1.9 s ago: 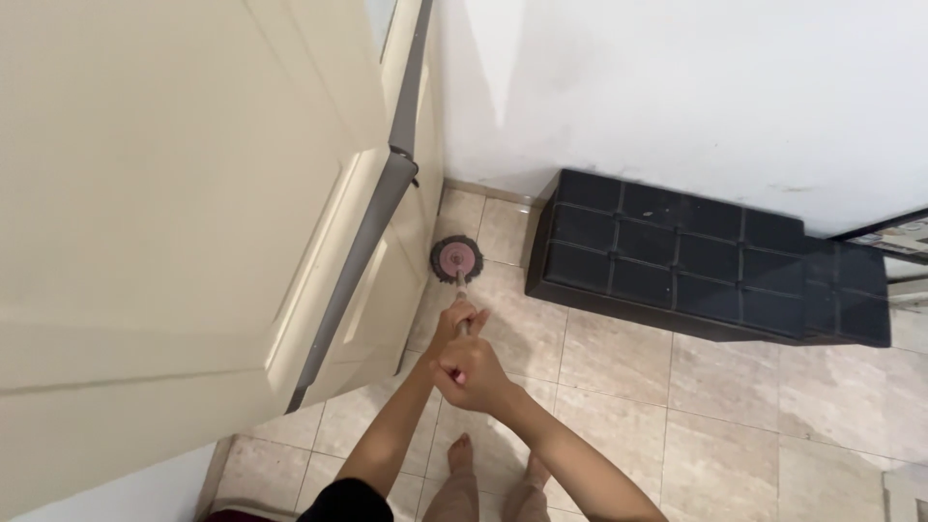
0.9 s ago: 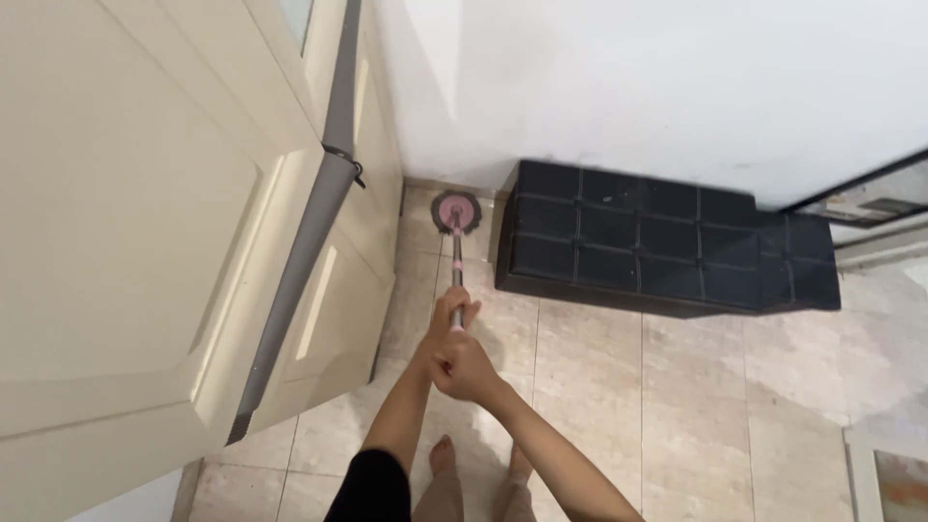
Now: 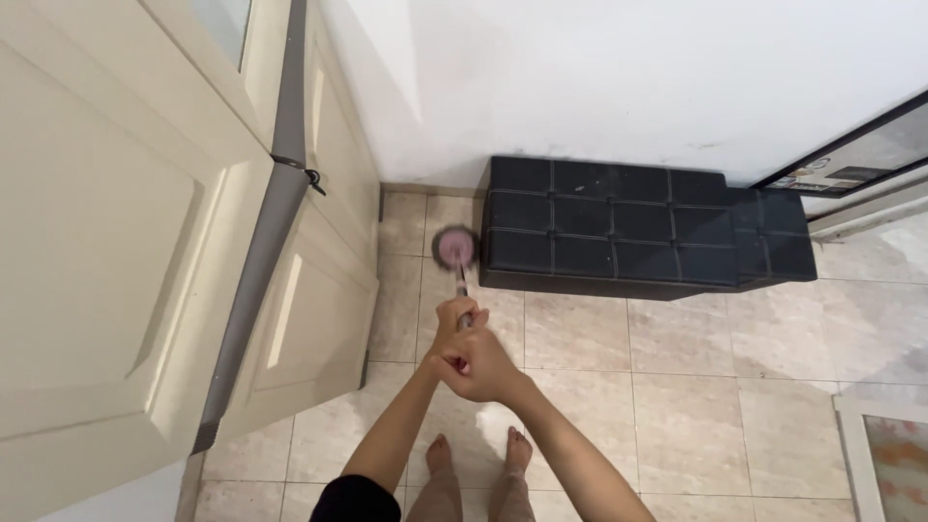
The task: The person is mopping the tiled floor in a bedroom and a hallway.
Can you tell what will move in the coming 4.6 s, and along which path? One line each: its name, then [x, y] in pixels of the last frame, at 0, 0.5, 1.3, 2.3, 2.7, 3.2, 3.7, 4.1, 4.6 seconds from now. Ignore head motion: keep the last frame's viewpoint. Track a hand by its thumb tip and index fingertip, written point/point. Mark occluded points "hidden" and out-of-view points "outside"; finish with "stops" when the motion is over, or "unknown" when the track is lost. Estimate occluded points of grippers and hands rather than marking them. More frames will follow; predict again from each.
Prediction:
pink spin mop: [455, 249] [463, 217] [446, 222] [439, 247] [456, 220] [457, 217] [446, 268] [445, 221] [402, 337]
left hand: [486, 314]/[473, 316] [481, 298]/[466, 308] [476, 304]/[466, 310] [478, 312]/[460, 317] [476, 286]/[462, 293] [469, 294]/[463, 272] [463, 320]/[448, 325] [455, 319]/[444, 316] [436, 386]/[426, 402]
right hand: [441, 362]/[465, 372] [440, 373]/[455, 376] [443, 375]/[458, 373] [428, 355]/[451, 368] [433, 343]/[450, 346] [429, 315]/[441, 322] [411, 377]/[433, 383] [416, 381]/[429, 380] [422, 508]/[436, 501]

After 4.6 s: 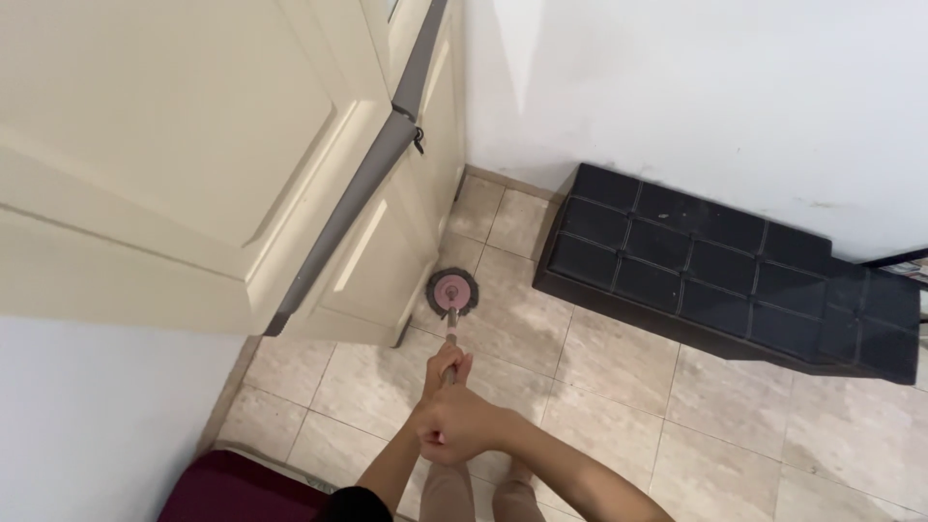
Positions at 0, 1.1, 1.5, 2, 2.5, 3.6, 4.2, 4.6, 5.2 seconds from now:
pink spin mop: [452, 296] [481, 383] [515, 280] [513, 303] [529, 281] [467, 391] [523, 500] outside outside
left hand: [469, 353]/[457, 365] [511, 431]/[495, 443] [525, 364]/[515, 369] [522, 375]/[509, 375] [547, 356]/[536, 355] [518, 408]/[509, 417] [589, 475]/[581, 483] outside outside
right hand: [431, 448]/[445, 447] outside [486, 444]/[496, 452] [475, 434]/[495, 448] [503, 404]/[528, 418] outside outside outside outside

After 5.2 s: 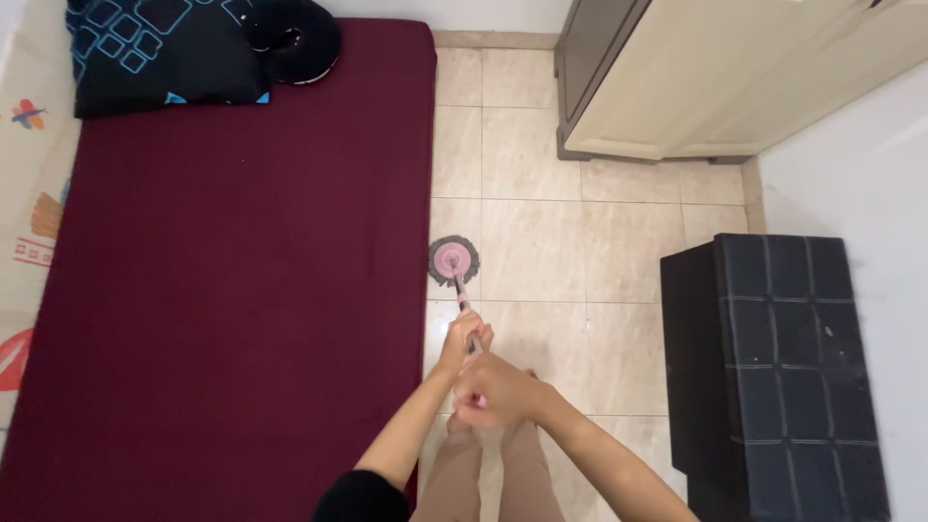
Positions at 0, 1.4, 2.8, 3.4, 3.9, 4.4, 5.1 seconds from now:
pink spin mop: [454, 262] [465, 247] [541, 253] [577, 299] [643, 241] [680, 271] [740, 280]
left hand: [497, 348]/[473, 337] [498, 322]/[487, 322] [538, 321]/[526, 322] [575, 366]/[557, 363] [665, 325]/[646, 315] [669, 327]/[659, 330] [717, 342]/[708, 343]
right hand: [464, 410]/[477, 410] [472, 396]/[491, 401] [496, 361]/[520, 372] [546, 414]/[575, 425] [650, 367]/[679, 376] [700, 380]/[726, 386] [752, 365]/[786, 380]

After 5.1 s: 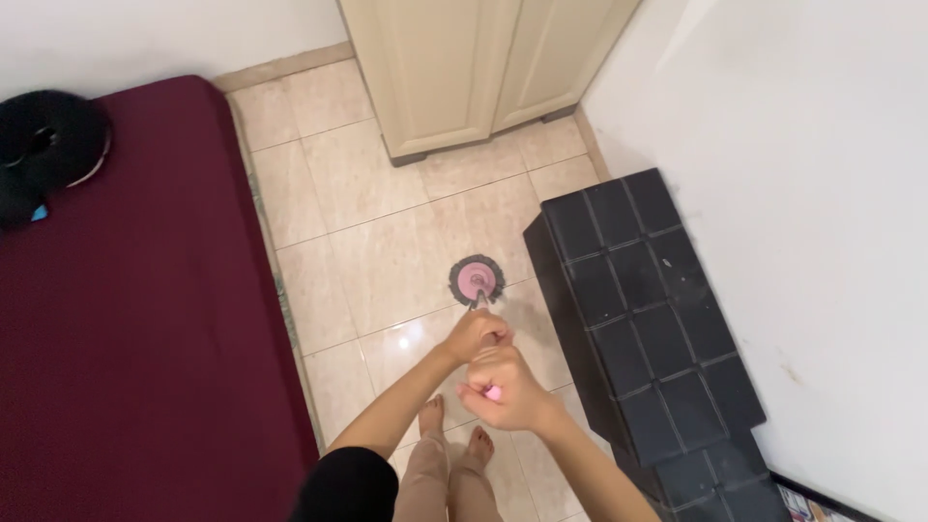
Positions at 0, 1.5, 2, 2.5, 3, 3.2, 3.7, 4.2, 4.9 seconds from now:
pink spin mop: [477, 283] [517, 257] [372, 385] outside outside outside [298, 513] outside outside
left hand: [500, 340]/[492, 343] [521, 320]/[507, 314] [437, 400]/[421, 408] outside outside outside outside outside outside
right hand: [461, 393]/[495, 397] [468, 342]/[490, 356] [421, 507]/[445, 504] outside outside outside outside outside outside

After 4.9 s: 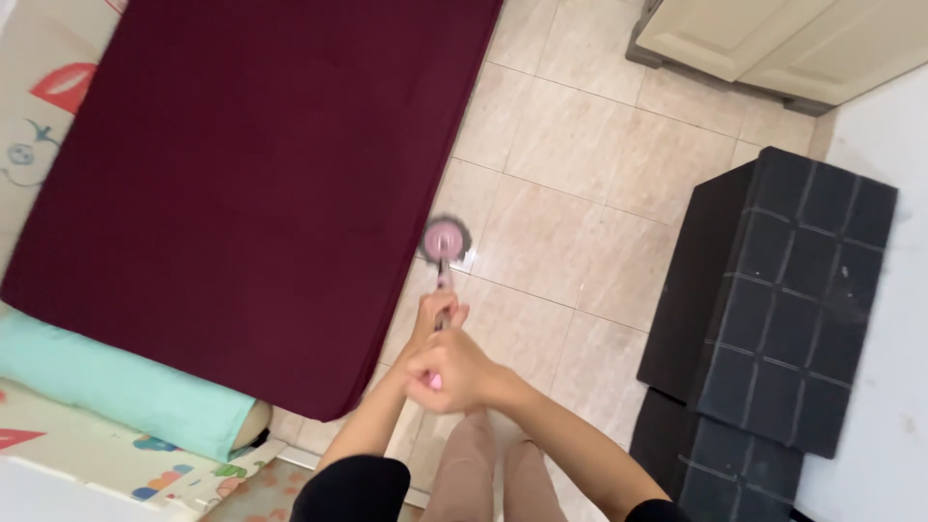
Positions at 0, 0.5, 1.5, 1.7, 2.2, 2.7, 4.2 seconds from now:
pink spin mop: [444, 242] [489, 159] [546, 232] [556, 229] [556, 276] [585, 284] [676, 271]
left hand: [466, 308]/[445, 317] [477, 277]/[462, 281] [539, 283]/[522, 292] [543, 290]/[526, 294] [543, 301]/[531, 308] [611, 340]/[590, 342] [647, 333]/[632, 334]
right hand: [411, 382]/[430, 388] [426, 348]/[434, 353] [492, 341]/[512, 352] [491, 340]/[509, 352] [505, 372]/[522, 382] [589, 398]/[624, 413] [643, 397]/[667, 421]

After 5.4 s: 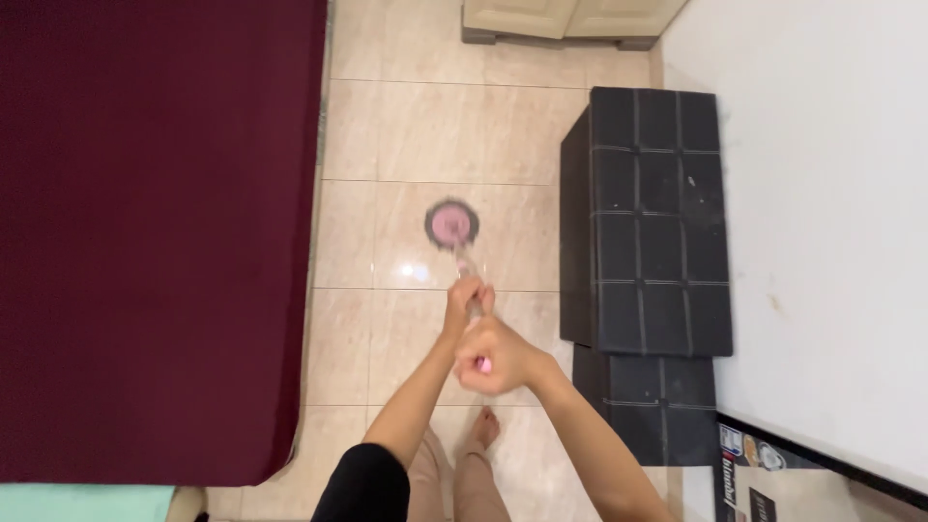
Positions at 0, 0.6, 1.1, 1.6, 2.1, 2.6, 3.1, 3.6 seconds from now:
pink spin mop: [452, 226] [424, 175] [522, 266] [592, 184] [606, 267] [578, 212] [557, 220] [510, 271]
left hand: [489, 290]/[475, 299] [456, 266]/[438, 273] [532, 333]/[511, 339] [580, 268]/[570, 279] [581, 345]/[570, 347] [568, 293]/[561, 310] [543, 293]/[532, 306] [536, 329]/[525, 341]
right hand: [464, 367]/[473, 373] [402, 337]/[421, 338] [482, 407]/[511, 407] [551, 339]/[569, 353] [579, 432]/[597, 439] [567, 388]/[587, 393] [524, 391]/[543, 391] [546, 431]/[567, 422]

